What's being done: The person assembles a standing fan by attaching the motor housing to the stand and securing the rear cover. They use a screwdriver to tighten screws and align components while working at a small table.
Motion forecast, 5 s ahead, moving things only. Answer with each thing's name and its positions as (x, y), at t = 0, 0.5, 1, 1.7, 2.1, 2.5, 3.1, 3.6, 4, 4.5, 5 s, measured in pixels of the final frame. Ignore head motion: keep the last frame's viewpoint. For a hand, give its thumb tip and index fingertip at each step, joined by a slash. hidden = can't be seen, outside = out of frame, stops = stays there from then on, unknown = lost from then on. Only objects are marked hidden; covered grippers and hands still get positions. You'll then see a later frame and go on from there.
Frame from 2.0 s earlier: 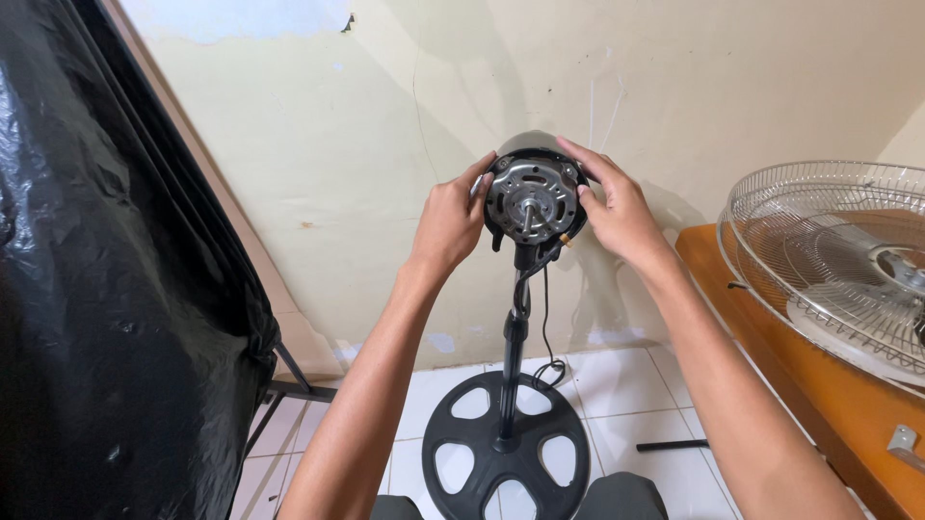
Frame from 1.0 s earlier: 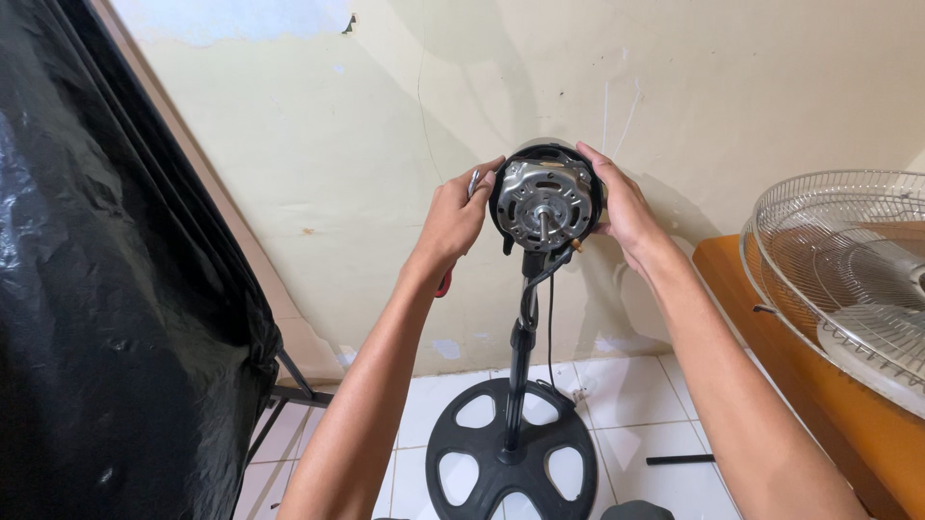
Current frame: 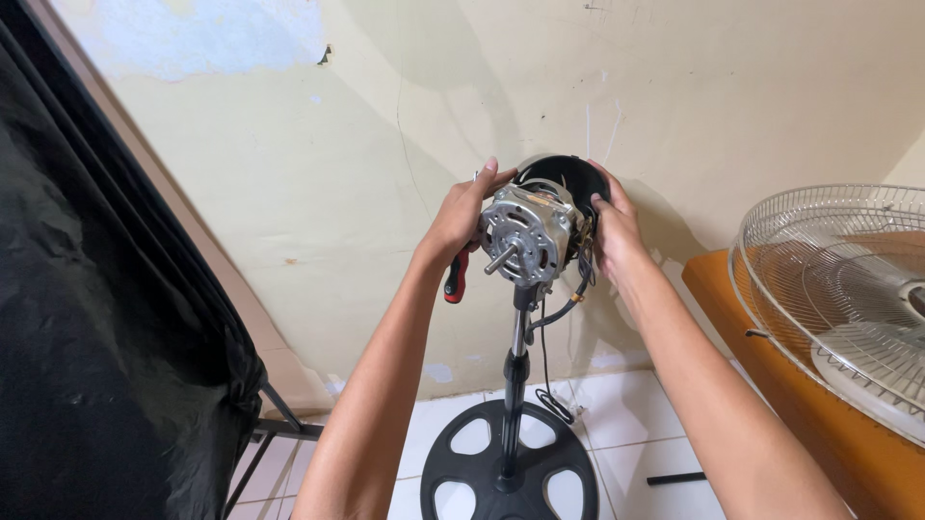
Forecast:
black plastic motor housing: (569, 183) (593, 192) (594, 195) (625, 194) (774, 141) outside outside (868, 269) (878, 293) (898, 281) (898, 281)
red and black screwdriver: (458, 267) (489, 143) (421, 245) (409, 249) (553, 255) (699, 265) (737, 312) (734, 320) (717, 335) (922, 365) outside
left hand: (491, 162)/(512, 180) (519, 138)/(520, 144) (565, 230)/(530, 186) (549, 232)/(528, 187) (697, 187)/(671, 119) (847, 201)/(873, 124) outside/(919, 250) (873, 280)/(875, 225) (842, 293)/(839, 261) outside outside
right hand: (594, 196)/(589, 163) (632, 184)/(623, 155) (636, 195)/(634, 164) (671, 188)/(669, 159) (821, 139)/(826, 94) outside outside outside outside outside outside

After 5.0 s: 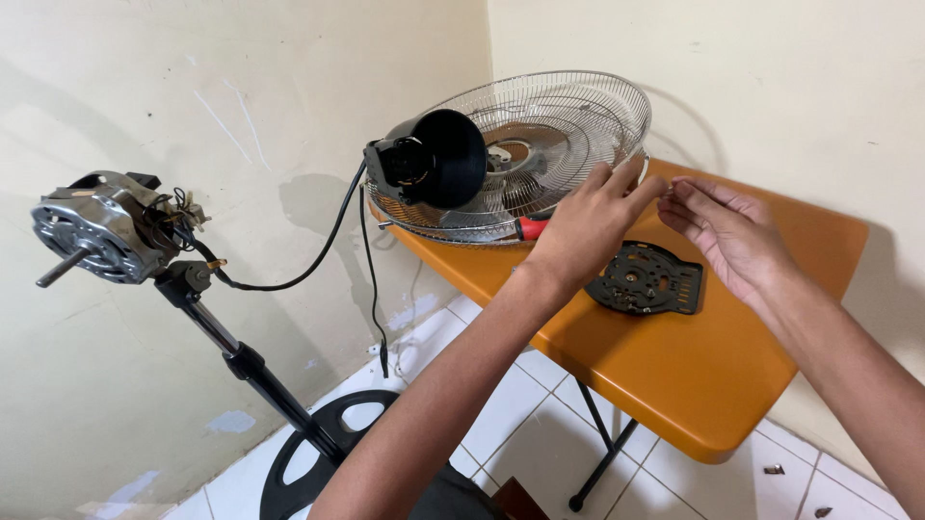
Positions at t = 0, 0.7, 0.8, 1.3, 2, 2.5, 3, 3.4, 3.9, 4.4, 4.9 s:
red and black screwdriver: (536, 228) (508, 269) (505, 269) (501, 275) (620, 249) (637, 248) (640, 242) (620, 248) (612, 244) (619, 251) (623, 252)
black perforated round plate: (643, 279) (634, 280) (634, 280) (636, 271) (657, 247) (669, 237) (675, 233) (679, 230) (685, 230) (689, 215) (677, 221)
left hand: (618, 213)/(651, 182) (591, 254)/(621, 220) (592, 255)/(619, 222) (588, 256)/(609, 225) (645, 280)/(633, 270) (655, 275)/(641, 267) (646, 254)/(641, 246) (618, 261)/(623, 245) (603, 258)/(606, 245) (622, 273)/(621, 249) (624, 268)/(615, 261)
right hand: (690, 190)/(673, 185) (645, 322)/(662, 241) (646, 322)/(658, 239) (645, 312)/(660, 242) (666, 286)/(681, 212) (673, 284)/(700, 198) (675, 281)/(712, 190) (674, 283)/(721, 186) (704, 258)/(733, 190) (712, 242)/(744, 172) (703, 247)/(694, 236)

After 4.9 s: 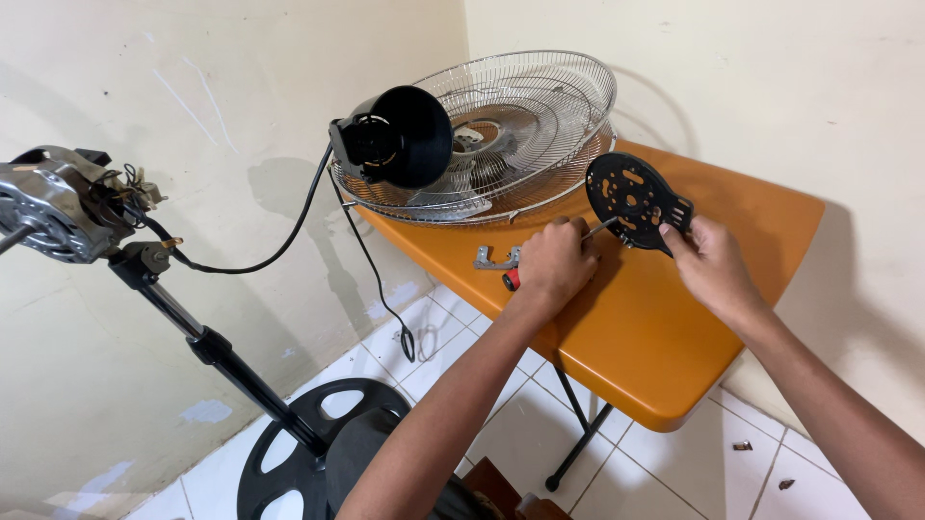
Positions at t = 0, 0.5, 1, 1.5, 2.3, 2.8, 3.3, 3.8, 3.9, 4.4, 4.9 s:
red and black screwdriver: (588, 234) (589, 236) (583, 219) (486, 131) outside outside (16, 332) (67, 326) (72, 323) (86, 309) outside
black perforated round plate: (634, 201) (646, 200) (682, 178) (526, 96) (19, 215) (27, 304) (85, 269) (114, 253) (107, 246) (99, 232) (105, 229)
silver fan motor on stand: (58, 204) (58, 204) (58, 204) (58, 204) (58, 204) (58, 204) (64, 190) outside outside outside outside
left hand: (589, 250)/(580, 243) (584, 245)/(582, 243) (587, 225)/(587, 220) (481, 149)/(481, 171) outside/(21, 299) outside (23, 292)/(45, 300) (48, 281)/(78, 288) (45, 277)/(78, 285) (72, 270)/(81, 290) (65, 220)/outside
right hand: (663, 227)/(655, 217) (674, 228)/(670, 236) (705, 210)/(695, 198) (561, 156)/(555, 137) (133, 203)/(61, 191) (64, 243)/(18, 249) (111, 233)/(57, 166) (113, 213)/(85, 163) (126, 226)/(95, 161) (121, 230)/(95, 172) (159, 213)/(119, 173)

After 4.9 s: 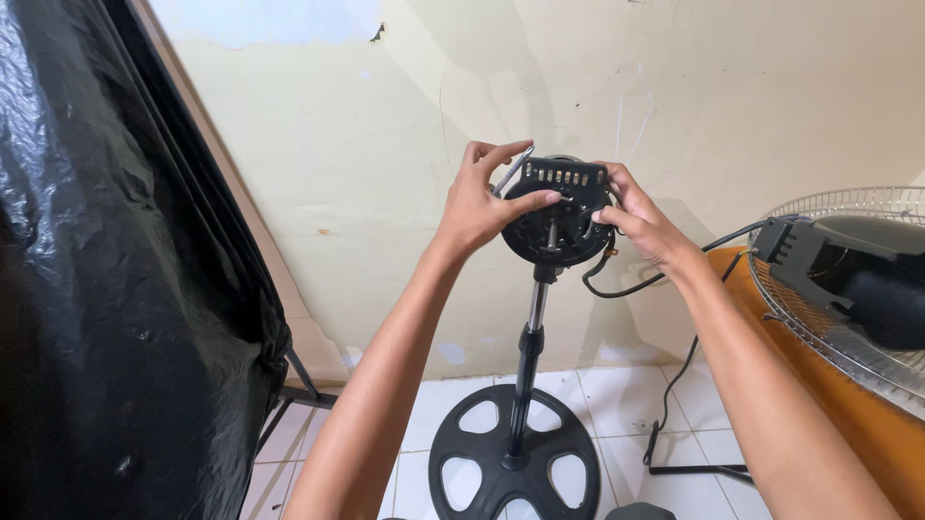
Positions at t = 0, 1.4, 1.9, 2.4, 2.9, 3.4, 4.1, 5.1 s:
red and black screwdriver: (506, 176) (507, 197) (501, 213) (494, 171) (480, 190) (510, 176) (492, 185) (486, 198)
black perforated round plate: (556, 214) (561, 213) (560, 236) (547, 222) (553, 222) (558, 225) (554, 217) (563, 215)
left hand: (554, 203)/(526, 146) (558, 212)/(532, 168) (555, 227)/(499, 181) (544, 201)/(513, 184) (524, 201)/(509, 188) (545, 186)/(545, 168) (527, 199)/(525, 167) (517, 203)/(510, 188)
right hand: (597, 218)/(582, 170) (602, 145)/(566, 161) (589, 160)/(562, 163) (597, 202)/(599, 193) (585, 277)/(589, 266) (582, 207)/(565, 169) (576, 210)/(567, 164) (584, 196)/(584, 165)

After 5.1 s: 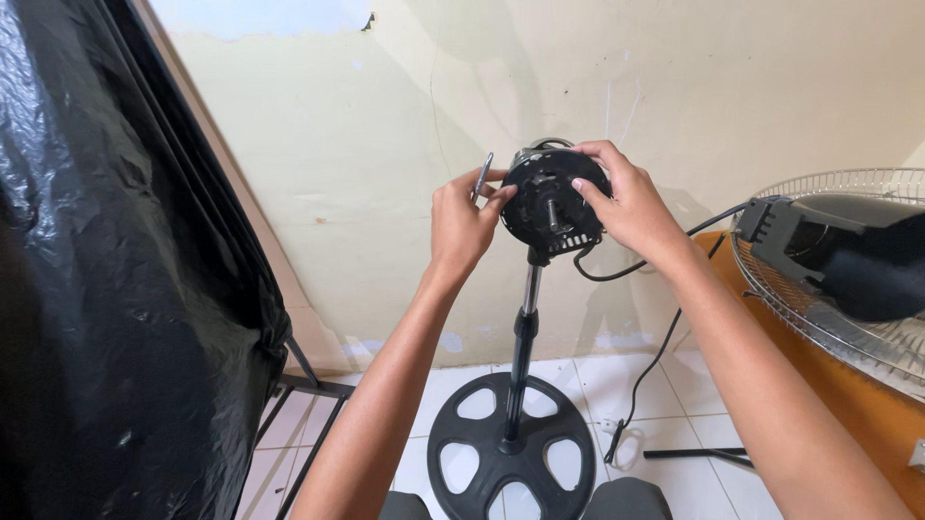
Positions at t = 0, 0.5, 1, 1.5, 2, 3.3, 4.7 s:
red and black screwdriver: (478, 185) (487, 229) (476, 190) (484, 170) (496, 176) (491, 237) (481, 264)
left hand: (509, 189)/(502, 174) (522, 234)/(507, 246) (511, 197)/(505, 180) (514, 172)/(513, 153) (521, 176)/(524, 151) (512, 224)/(497, 199) (487, 255)/(488, 255)
right hand: (575, 181)/(575, 151) (587, 192)/(603, 151) (596, 189)/(600, 168) (589, 233)/(597, 220) (579, 194)/(577, 154) (553, 187)/(541, 141) (517, 304)/(512, 280)

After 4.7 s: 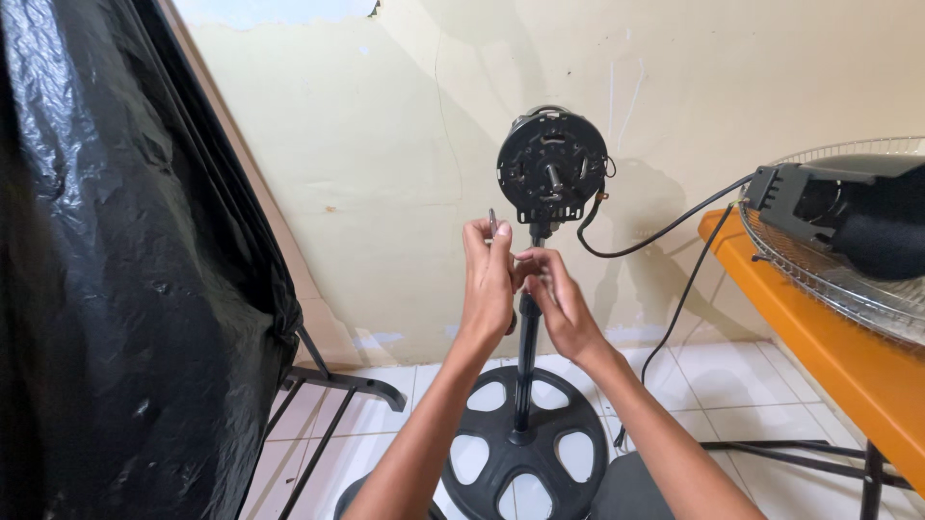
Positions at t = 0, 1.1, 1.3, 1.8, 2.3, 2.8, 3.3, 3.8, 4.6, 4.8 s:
red and black screwdriver: (494, 238) (475, 208) (482, 213) (482, 216) (484, 217) stops
left hand: (500, 228)/(501, 231) (509, 199)/(493, 188) (508, 209)/(497, 183) (504, 211)/(496, 181) (505, 212)/(496, 180) (511, 213)/(497, 176) stops
right hand: (530, 278)/(525, 255) (623, 141)/(628, 102) (596, 151)/(601, 118) (600, 150)/(607, 127) (599, 147)/(604, 128) (600, 143)/(607, 125) (598, 146)/(605, 128) stops

